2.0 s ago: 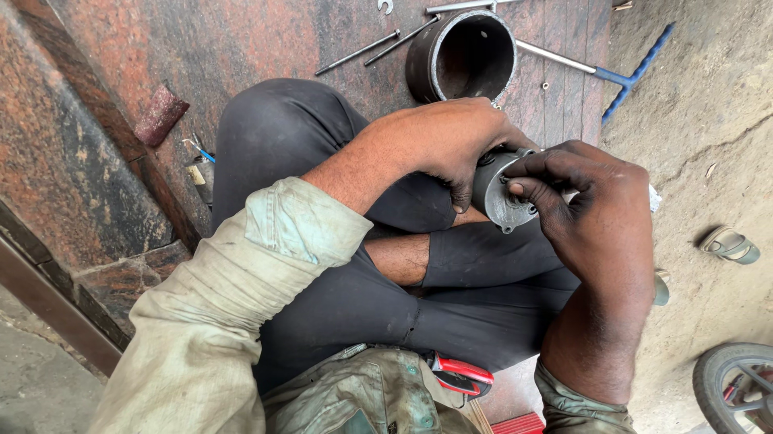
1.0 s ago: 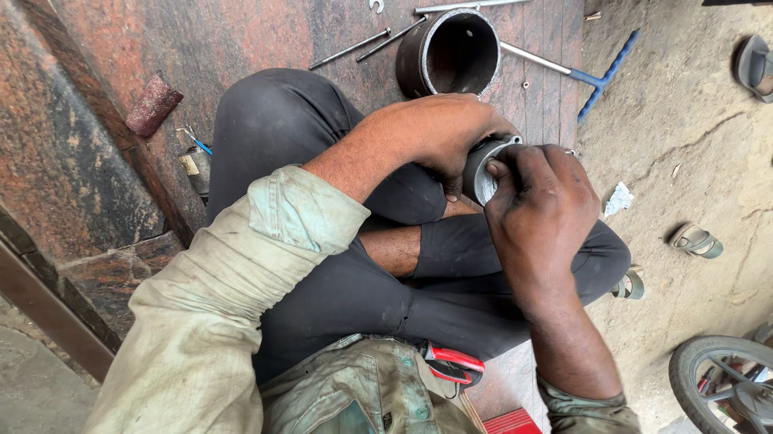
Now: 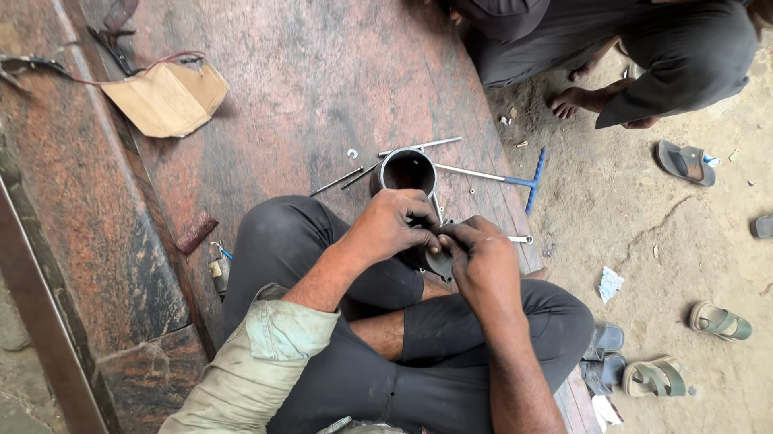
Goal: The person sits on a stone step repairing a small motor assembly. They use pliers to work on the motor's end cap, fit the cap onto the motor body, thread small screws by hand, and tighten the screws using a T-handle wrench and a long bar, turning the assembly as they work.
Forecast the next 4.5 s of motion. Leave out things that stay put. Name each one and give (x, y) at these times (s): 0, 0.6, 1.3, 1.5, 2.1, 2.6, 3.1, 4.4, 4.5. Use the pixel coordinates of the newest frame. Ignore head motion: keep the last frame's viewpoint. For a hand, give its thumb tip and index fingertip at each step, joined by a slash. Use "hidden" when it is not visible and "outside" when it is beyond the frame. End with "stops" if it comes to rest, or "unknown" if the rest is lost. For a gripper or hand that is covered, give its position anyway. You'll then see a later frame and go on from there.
small motor assembly with silver end cap: (440, 253) (445, 245) (446, 246) (446, 245) (448, 248) (459, 246) (463, 228) (451, 238) (452, 239)
small dark screw: hidden hidden hidden hidden hidden hidden (499, 240) (472, 254) (472, 254)
left hand: (434, 244)/(435, 224) (432, 237)/(438, 224) (447, 242)/(439, 227) (447, 241)/(437, 223) (430, 231)/(443, 225) (434, 236)/(453, 230) (453, 233)/(455, 217) (452, 260)/(465, 206) (457, 258)/(464, 207)
right hand: (447, 240)/(445, 229) (477, 243)/(475, 230) (455, 255)/(463, 239) (457, 254)/(463, 239) (458, 258)/(466, 242) (503, 256)/(502, 243) (494, 249)/(505, 232) (468, 262)/(483, 257) (468, 263)/(481, 255)

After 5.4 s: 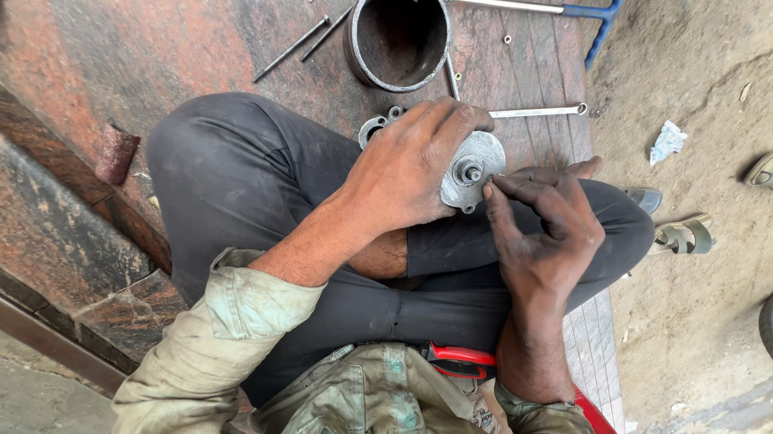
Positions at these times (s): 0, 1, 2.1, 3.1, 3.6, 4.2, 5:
small motor assembly with silver end cap: (465, 168) (463, 176) (462, 184) (468, 187) (466, 181) (463, 181) (458, 201)
long steel T-handle wrench: (451, 72) (451, 72) (451, 72) (451, 72) (446, 46) (448, 33) (693, 147)
left hand: (479, 189)/(485, 119) (460, 213)/(495, 121) (448, 195)/(456, 166) (447, 179)/(452, 164) (455, 175)/(445, 152) (462, 214)/(481, 118) (482, 239)/(496, 179)
right hand: (490, 187)/(503, 176) (484, 191)/(504, 199) (482, 195)/(496, 190) (447, 54)/(461, 45) outside outside outside

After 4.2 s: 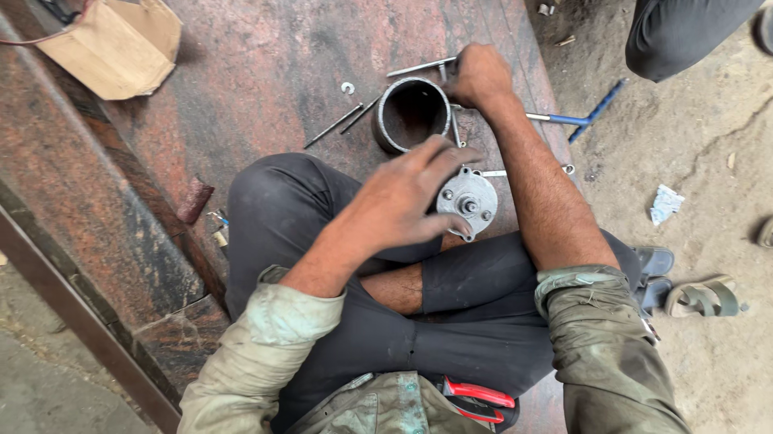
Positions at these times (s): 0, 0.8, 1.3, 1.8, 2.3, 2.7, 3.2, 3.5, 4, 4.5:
small motor assembly with silver end cap: (463, 204) (460, 223) (459, 219) (457, 219) (459, 223) (456, 224) (452, 225) (458, 224) (453, 220) (452, 221)
long steel T-handle wrench: (452, 111) (599, 173) (642, 323) (634, 322) (643, 344) (683, 308) outside (586, 397) (624, 377) (617, 348)
left hand: (464, 231)/(472, 157) (483, 256)/(488, 203) (483, 246)/(479, 226) (482, 244)/(475, 222) (478, 266)/(485, 207) (454, 242)/(482, 198) (440, 236)/(477, 196) (444, 235)/(484, 193) (447, 236)/(479, 187) (444, 238)/(477, 194)
right hand: (439, 85)/(463, 78) (771, 126)/(758, 125) outside outside outside outside outside outside outside outside

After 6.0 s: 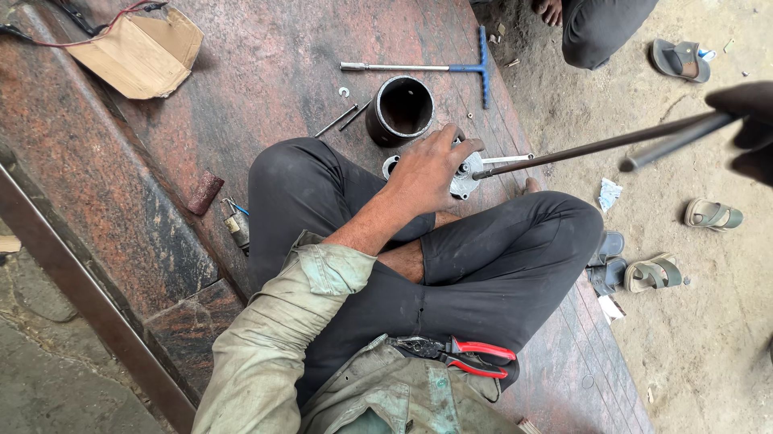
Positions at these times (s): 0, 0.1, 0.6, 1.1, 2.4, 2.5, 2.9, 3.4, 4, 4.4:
long steel T-handle wrench: (604, 145) (604, 157) (616, 165) hidden (609, 167) (606, 159) (610, 176) (613, 161) (614, 189) (607, 174)
right hand: (711, 137)/(686, 107) (709, 140)/(688, 114) (713, 148)/(703, 131) unknown

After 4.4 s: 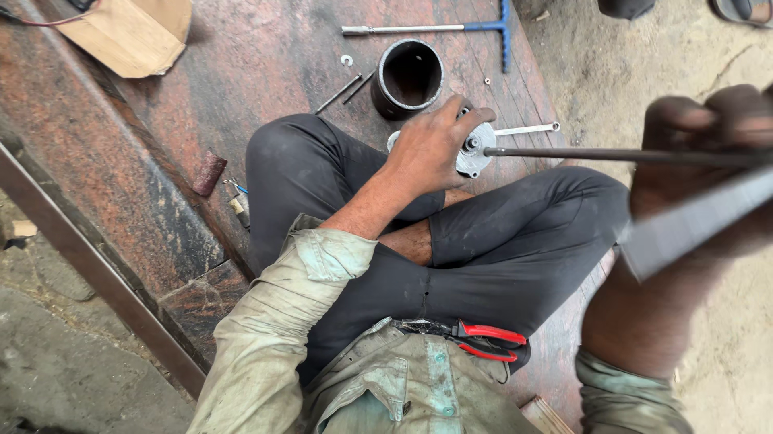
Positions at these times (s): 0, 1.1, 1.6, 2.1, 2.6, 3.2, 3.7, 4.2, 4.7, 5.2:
long steel T-handle wrench: (628, 156) (652, 164) (618, 117) (641, 137) (628, 126) (618, 142) (636, 94) (633, 123) (634, 122) (627, 134)
right hand: (752, 132)/(723, 105) (756, 146)/(765, 135) outside (771, 131)/outside (748, 146)/outside (772, 158)/(695, 86) outside outside outside outside/(682, 124)

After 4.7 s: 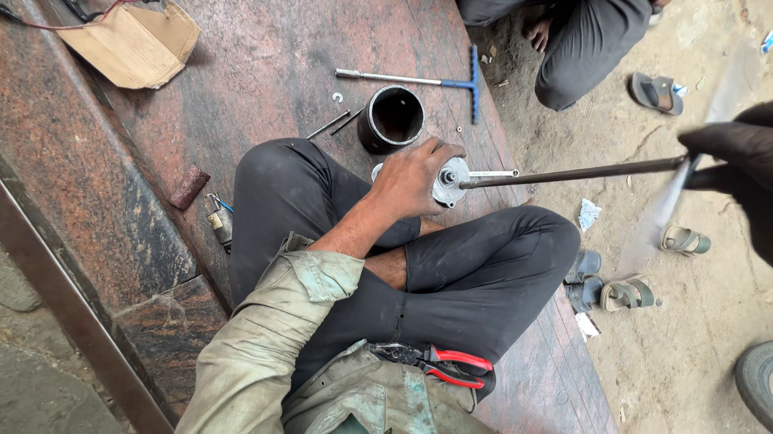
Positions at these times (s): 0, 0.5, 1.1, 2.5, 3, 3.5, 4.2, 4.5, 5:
long steel T-handle wrench: (580, 174) (580, 171) (563, 191) (576, 182) (585, 181) (593, 187) (557, 155) (552, 151) (550, 143)
left hand: (442, 206)/(461, 150) (443, 206)/(462, 153) (444, 207)/(462, 153) (447, 205)/(464, 151) (471, 193)/(461, 177) (468, 191)/(467, 180) (433, 168)/(436, 157) stops
right hand: (681, 155)/(694, 144) (733, 132)/(619, 167) (620, 206)/(623, 191) (623, 172)/(621, 172) (641, 179)/(636, 178) (648, 184)/(648, 189) (604, 142)/(606, 151) (593, 138)/(597, 147) (584, 132)/(594, 138)

